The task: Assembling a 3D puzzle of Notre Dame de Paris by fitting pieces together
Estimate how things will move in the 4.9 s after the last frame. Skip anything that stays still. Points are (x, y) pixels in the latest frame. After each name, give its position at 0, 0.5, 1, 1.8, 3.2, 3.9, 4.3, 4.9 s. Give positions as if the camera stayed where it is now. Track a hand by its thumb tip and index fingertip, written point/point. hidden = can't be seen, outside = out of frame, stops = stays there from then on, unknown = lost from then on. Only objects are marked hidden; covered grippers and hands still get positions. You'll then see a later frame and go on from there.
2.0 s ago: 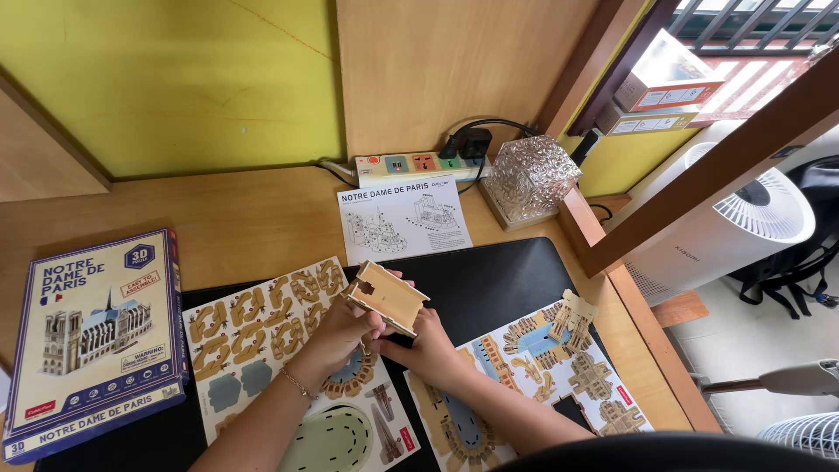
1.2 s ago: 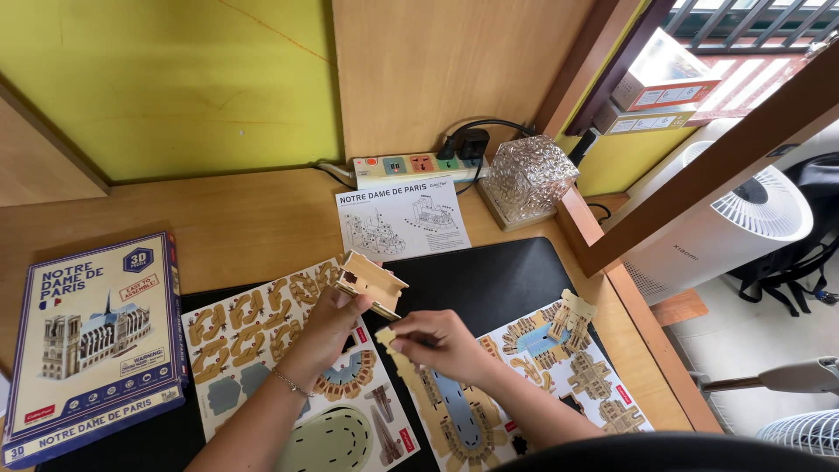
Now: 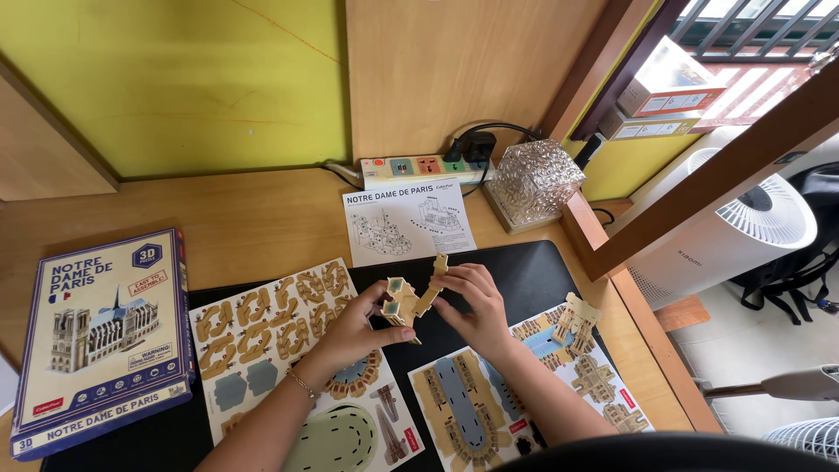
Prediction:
small tan folding cardboard strip: (431, 288) (431, 290) (428, 290) (419, 301) (412, 301) (408, 309) hidden hidden
left hand: (412, 338)/(406, 297) (415, 335)/(408, 297) (416, 339)/(407, 299) (416, 339)/(408, 300) (406, 327)/(412, 289) (427, 349)/(407, 297) (427, 360)/(410, 303) (421, 357)/(412, 299)
right hand: (431, 297)/(431, 277) (427, 305)/(434, 300) (424, 306)/(432, 301) (417, 317)/(433, 286) (407, 312)/(421, 298) (405, 317)/(410, 300) (405, 320)/(413, 301) (407, 311)/(414, 310)

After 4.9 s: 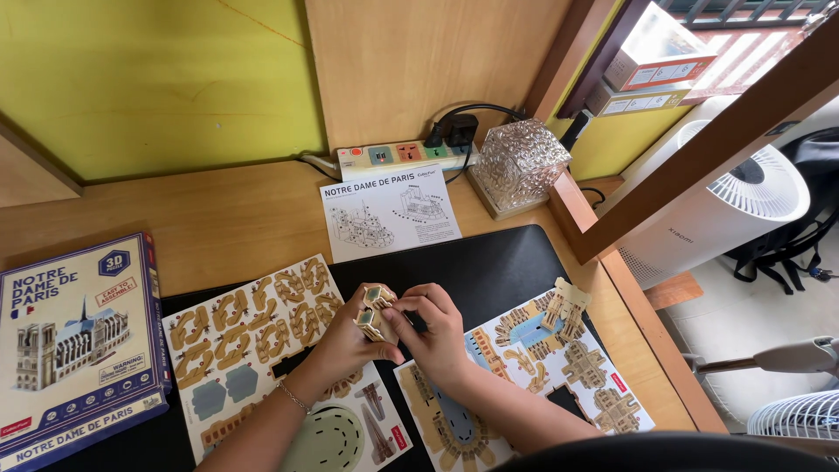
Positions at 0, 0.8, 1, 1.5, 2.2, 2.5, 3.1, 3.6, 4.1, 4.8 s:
small tan folding cardboard strip: hidden hidden hidden hidden (394, 309) (397, 316) (413, 276) (413, 274) (399, 282) (398, 289)
right hand: (387, 308)/(395, 307) (380, 313)/(388, 313) (379, 314)/(387, 314) (378, 319)/(386, 316) (417, 320)/(410, 319) (414, 320)/(409, 321) (430, 283)/(424, 287) (430, 277)/(423, 280) (412, 287)/(411, 289) (405, 294)/(407, 296)

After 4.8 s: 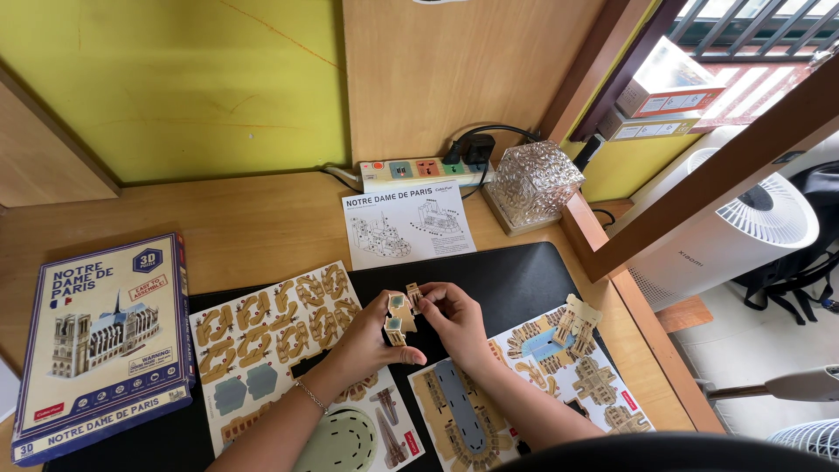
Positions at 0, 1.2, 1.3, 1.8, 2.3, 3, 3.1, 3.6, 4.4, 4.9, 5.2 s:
small tan folding cardboard strip: (414, 296) (412, 290) (412, 290) (412, 287) (410, 290) (411, 322) (409, 324) (409, 321) (409, 317) (411, 306) (411, 302)
left hand: (432, 356)/(411, 307) (429, 355)/(407, 305) (430, 358)/(410, 306) (427, 358)/(409, 308) (430, 364)/(412, 310) (422, 335)/(399, 301) (421, 333)/(399, 302) (413, 326)/(394, 304) (416, 331)/(402, 303) (416, 346)/(397, 272) (417, 343)/(407, 273)
right hand: (421, 301)/(423, 304) (417, 307)/(428, 279) (417, 307)/(428, 279) (415, 306)/(428, 273) (409, 311)/(415, 280) (412, 323)/(405, 301) (413, 324)/(405, 301) (412, 325)/(400, 311) (409, 327)/(406, 307) (413, 318)/(427, 301) (412, 314)/(424, 300)

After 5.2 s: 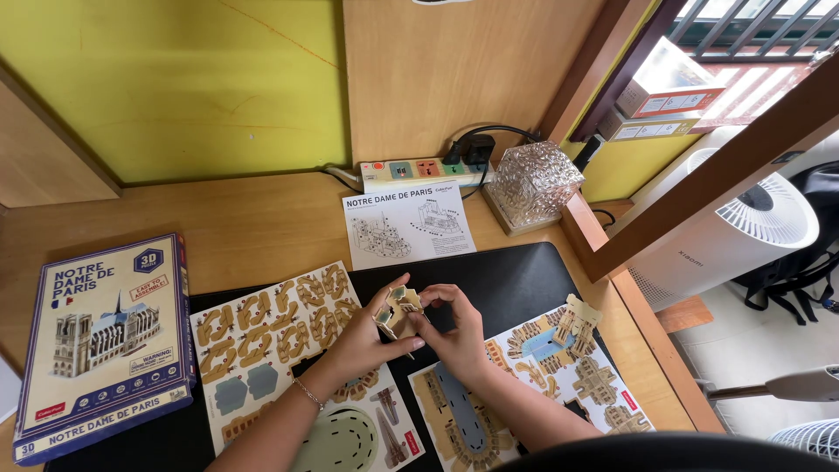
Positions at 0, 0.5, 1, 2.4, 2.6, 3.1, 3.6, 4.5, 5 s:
small tan folding cardboard strip: (410, 302) (406, 301) (404, 316) (403, 304) (409, 307) (410, 312) (413, 313) (409, 334) (403, 335)
left hand: (416, 342)/(406, 273) (399, 324)/(414, 281) (406, 314)/(409, 291) (405, 316)/(399, 289) (410, 320)/(404, 292) (412, 325)/(405, 298) (411, 324)/(404, 299) (401, 316)/(403, 298) (391, 309)/(394, 291)
right hand: (411, 313)/(424, 299) (406, 314)/(417, 297) (416, 316)/(415, 296) (416, 314)/(411, 306) (423, 315)/(413, 311) (421, 316)/(412, 314) (418, 319)/(416, 321) (417, 320)/(415, 318) (405, 319)/(400, 315)

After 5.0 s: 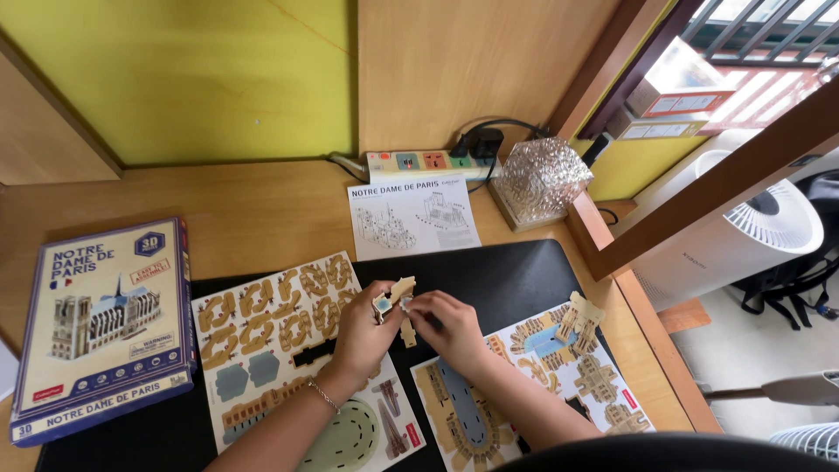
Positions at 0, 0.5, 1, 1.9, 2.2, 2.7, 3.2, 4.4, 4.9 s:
cardboard twin-tower facade assembly: (392, 299) (395, 301) (402, 303) (407, 303) (408, 305) (408, 312) (406, 318) (408, 319) (401, 312)
small tan folding cardboard strip: (408, 328) (410, 320) (413, 310) hidden hidden hidden hidden hidden hidden
left hand: (396, 302)/(399, 284) (397, 298)/(402, 283) (401, 303)/(417, 278) (395, 306)/(419, 280) (398, 304)/(421, 280) (411, 303)/(420, 285) (401, 305)/(422, 293) (407, 307)/(420, 293) (412, 319)/(425, 309)
right hand: (410, 312)/(405, 307) (414, 303)/(426, 292) (420, 297)/(426, 275) (425, 298)/(426, 280) (426, 296)/(429, 279) (422, 304)/(424, 285) (421, 308)/(428, 291) (425, 301)/(423, 291) (424, 312)/(432, 302)

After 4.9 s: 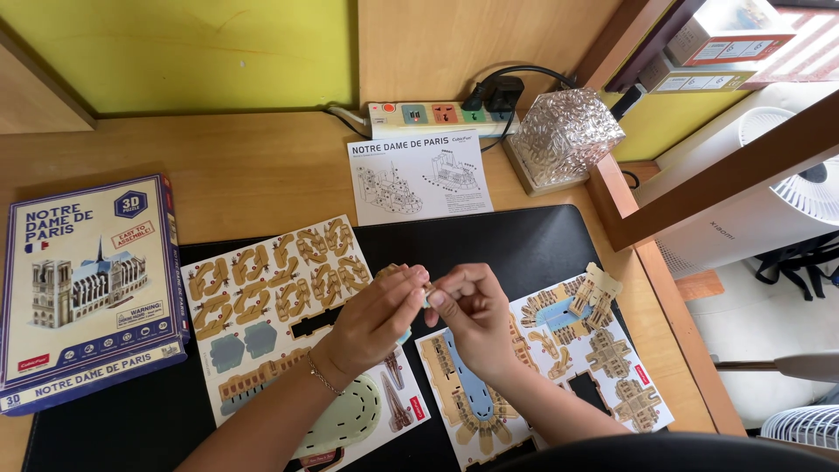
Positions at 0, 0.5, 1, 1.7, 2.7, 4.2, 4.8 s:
cardboard twin-tower facade assembly: (408, 294) (386, 277) (388, 277) (412, 283) (421, 282) (417, 280) (409, 273)
left hand: (420, 303)/(434, 293) (423, 306)/(427, 304) (426, 309)/(429, 312) (400, 295)/(421, 268) (428, 302)/(427, 264) (424, 294)/(420, 265) (413, 285)/(397, 239)
right hand: (433, 292)/(442, 282) (427, 306)/(445, 287) (429, 312)/(452, 299) (437, 269)/(439, 267) (438, 266)/(442, 264) (437, 269)/(439, 266) (423, 284)/(432, 261)

